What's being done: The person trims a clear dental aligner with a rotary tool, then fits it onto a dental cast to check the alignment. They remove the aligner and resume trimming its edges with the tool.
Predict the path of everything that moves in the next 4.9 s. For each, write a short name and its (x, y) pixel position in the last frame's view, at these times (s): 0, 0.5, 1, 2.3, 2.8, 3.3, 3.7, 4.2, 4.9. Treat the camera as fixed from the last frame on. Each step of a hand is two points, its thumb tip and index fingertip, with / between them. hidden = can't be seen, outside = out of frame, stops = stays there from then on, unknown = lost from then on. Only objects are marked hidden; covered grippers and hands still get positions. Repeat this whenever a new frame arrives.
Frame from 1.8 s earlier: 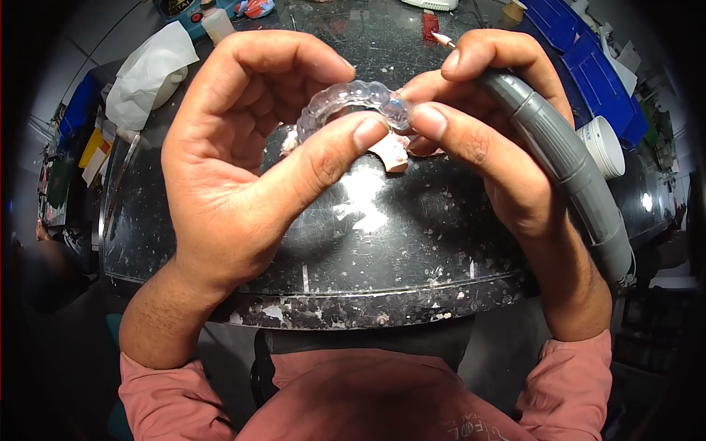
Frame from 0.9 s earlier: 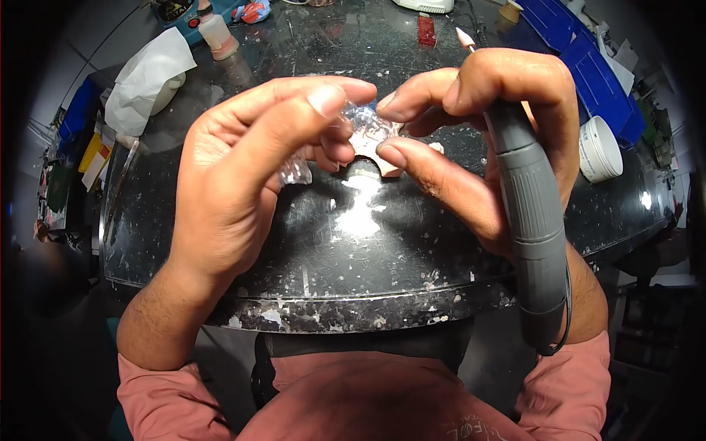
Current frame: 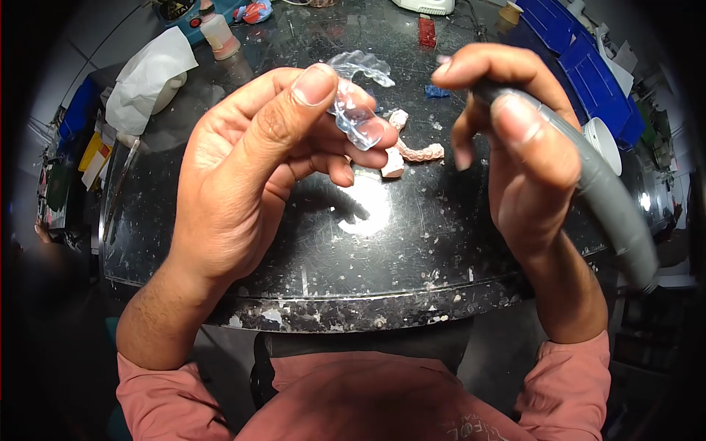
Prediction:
clear dental aligner: (347, 88) (353, 118) (339, 162) (343, 158) (351, 114) (352, 70) (340, 57) (356, 54) (355, 61)
gray rotary tool: (596, 182) (510, 230) (462, 204) (485, 207) (482, 236) (509, 238) (510, 240) (519, 231) (526, 220)
left hand: (295, 60)/(358, 95) (328, 85)/(353, 111) (344, 97)/(352, 144) (338, 108)/(343, 133) (318, 79)/(356, 87) (267, 68)/(339, 59) (248, 108)/(294, 86) (277, 132)/(295, 53) (314, 143)/(305, 50)
right hand: (518, 104)/(460, 56) (413, 223)/(465, 146) (398, 241)/(447, 146) (402, 234)/(444, 146) (394, 261)/(441, 160) (418, 256)/(490, 147) (412, 248)/(476, 158) (419, 245)/(483, 148) (457, 198)/(488, 156)

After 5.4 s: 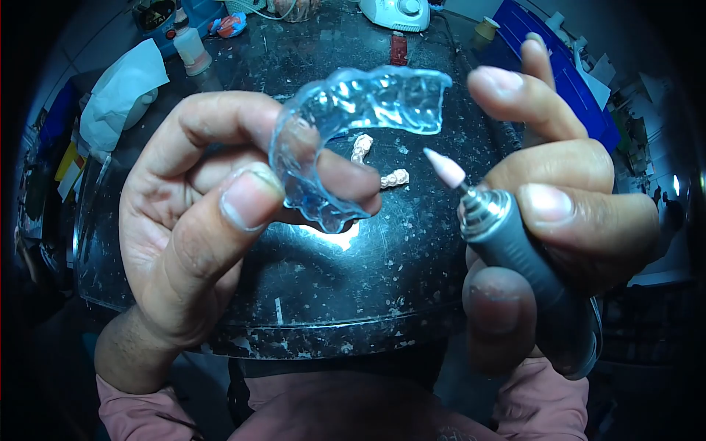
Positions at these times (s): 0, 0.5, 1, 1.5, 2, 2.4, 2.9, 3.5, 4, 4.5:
clear dental aligner: (314, 116) (336, 119) (355, 131) (348, 147) (328, 154) (321, 202) (328, 164) (309, 107) (299, 134) (307, 141)
gray rotary tool: (529, 276) (535, 279) (546, 276) (549, 294) (513, 306) (507, 319) (522, 307) (467, 325) (463, 324) (463, 320)
left hand: (242, 187)/(286, 119) (277, 203)/(301, 95) (283, 229)/(305, 124) (277, 224)/(315, 125) (299, 201)/(342, 113) (266, 174)/(350, 113) (324, 228)/(326, 130) (308, 229)/(307, 205) (310, 244)/(308, 232) (306, 240)/(309, 238)
right hand: (461, 337)/(532, 271) (467, 285)/(553, 180) (480, 289)/(560, 176) (449, 307)/(507, 212) (403, 314)/(469, 220) (410, 332)/(453, 248) (445, 333)/(540, 215) (355, 317)/(412, 249) (352, 320)/(400, 255) (352, 318)/(398, 250)

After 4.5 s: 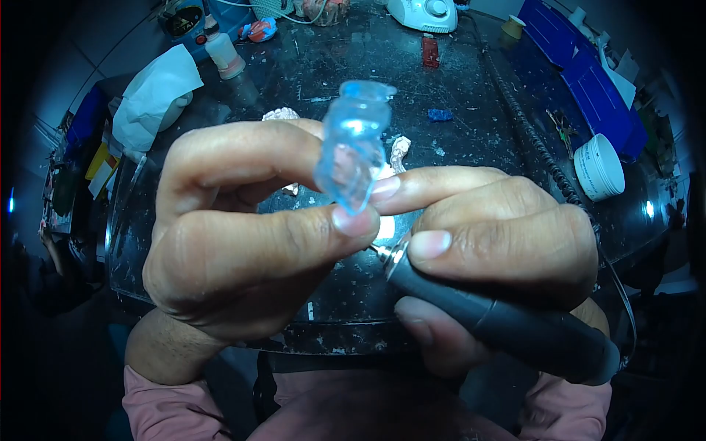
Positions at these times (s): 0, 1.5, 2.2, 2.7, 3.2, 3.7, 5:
clear dental aligner: (353, 143) (330, 114) (328, 118) (329, 129) (343, 150) (379, 144) (379, 137)
gray rotary tool: (496, 314) (502, 312) (497, 305) (496, 306) (496, 304) (544, 214) (511, 216)
pink plaster dental cast: (399, 194) (399, 194) (399, 194) (399, 194) (399, 194) (399, 194) (382, 154)
left hand: (350, 238)/(357, 234) (355, 234)/(351, 204) (329, 227)/(336, 186) (330, 225)/(330, 183) (327, 215)/(325, 176) (329, 154)/(321, 152) (310, 135)/(385, 131)
right hand: (392, 311)/(439, 246) (399, 320)/(444, 250) (395, 295)/(428, 225) (393, 285)/(423, 222) (392, 297)/(435, 204) (420, 169)/(454, 89) (413, 152)/(430, 92)

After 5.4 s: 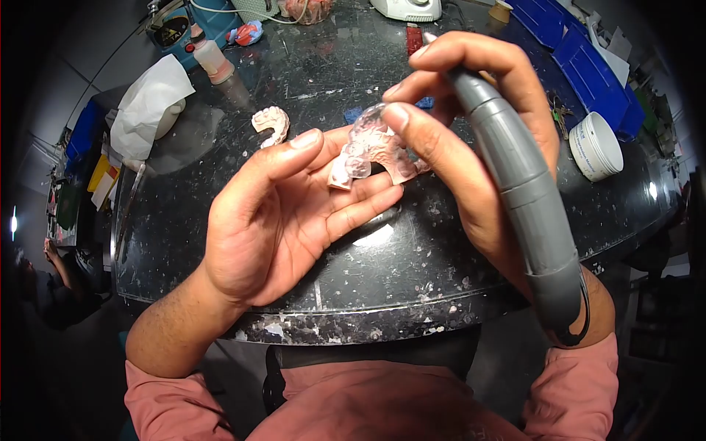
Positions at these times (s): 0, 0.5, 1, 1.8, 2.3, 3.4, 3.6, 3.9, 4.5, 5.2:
clear dental aligner: (367, 127) (355, 143) (345, 119) (348, 119) (372, 169) (401, 112) (367, 144) (360, 149) (346, 170) (347, 131)
gray rotary tool: (524, 193) (484, 210) (511, 149) (497, 196) (473, 255) (513, 224) (481, 241) (490, 220) (477, 231) (518, 176)
pink plaster dental cast: (376, 150) (362, 150) (347, 130) (351, 140) (376, 176) (372, 155) (375, 166) (364, 167) (351, 176) (349, 148)
left hand: (301, 129)/(375, 130) (328, 148)/(360, 118) (297, 115)/(341, 161) (248, 113)/(363, 126) (294, 134)/(390, 147) (299, 121)/(397, 140) (300, 126)/(402, 141) (291, 119)/(401, 140) (281, 117)/(403, 153) (293, 124)/(355, 128)
right hand: (402, 123)/(422, 59) (379, 144)/(388, 91) (390, 104)/(385, 91) (384, 121)/(419, 85) (372, 190)/(405, 155) (427, 112)/(460, 73) (389, 161)/(414, 127) (388, 153)/(421, 101) (378, 164)/(399, 122) (372, 125)/(399, 115)

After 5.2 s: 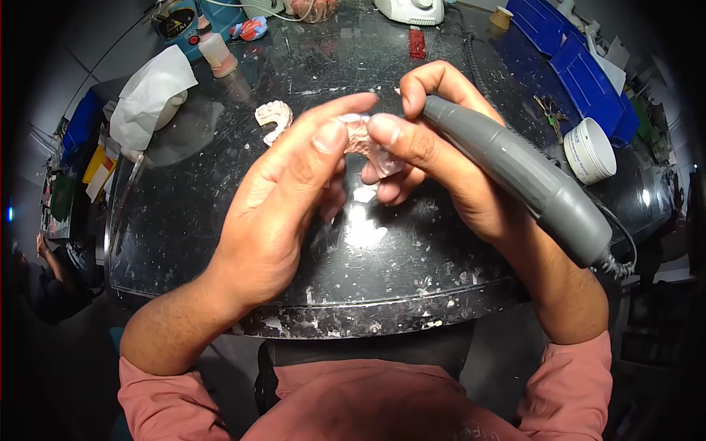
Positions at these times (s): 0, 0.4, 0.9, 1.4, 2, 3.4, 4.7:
clear dental aligner: (357, 123) (354, 122) (372, 93) (388, 160) (524, 114) (403, 160) (377, 156)
gray rotary tool: (518, 171) (520, 164) (538, 153) (518, 228) (626, 172) (515, 201) (511, 226)
pink plaster dental cast: (360, 139) (354, 138) (371, 113) (391, 174) (397, 162) (350, 125) (388, 179)
left hand: (307, 113)/(362, 123) (304, 108)/(326, 204) (268, 107)/(368, 127) (289, 118)/(405, 164) (319, 116)/(408, 151) (337, 134)/(372, 115) (336, 139)/(402, 155)
right hand: (384, 118)/(407, 111) (388, 121)/(405, 107) (416, 83)/(420, 87) (381, 175)/(452, 106) (534, 82)/(582, 36) (393, 133)/(437, 82) (388, 165)/(444, 116)

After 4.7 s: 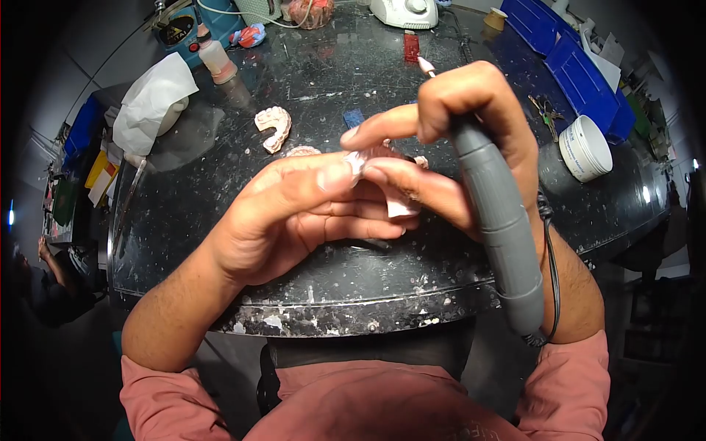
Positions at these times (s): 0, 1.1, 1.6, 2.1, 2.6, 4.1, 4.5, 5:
clear dental aligner: (370, 158) (483, 115) (382, 144) (357, 123) (367, 142) (325, 121) (324, 133) (320, 117)
gray rotary tool: (500, 220) (592, 166) (505, 203) (515, 205) (534, 199) (456, 248) (466, 250) (469, 256)
pink plaster dental cast: (381, 179) (380, 187) (394, 225) (394, 225) (394, 225) (394, 225) (394, 225) hidden
left hand: (330, 142)/(396, 156) (332, 138)/(398, 182) (350, 161)/(357, 146) (339, 154)/(334, 106) (346, 188)/(339, 128) (321, 192)/(299, 149) (324, 197)/(304, 159) (325, 193)/(304, 147)
right hand: (381, 166)/(431, 117) (466, 85)/(526, 45) (382, 151)/(441, 101) (388, 152)/(455, 100) (399, 151)/(482, 81) (360, 265)/(393, 172) (365, 236)/(377, 184) (366, 237)/(377, 196)

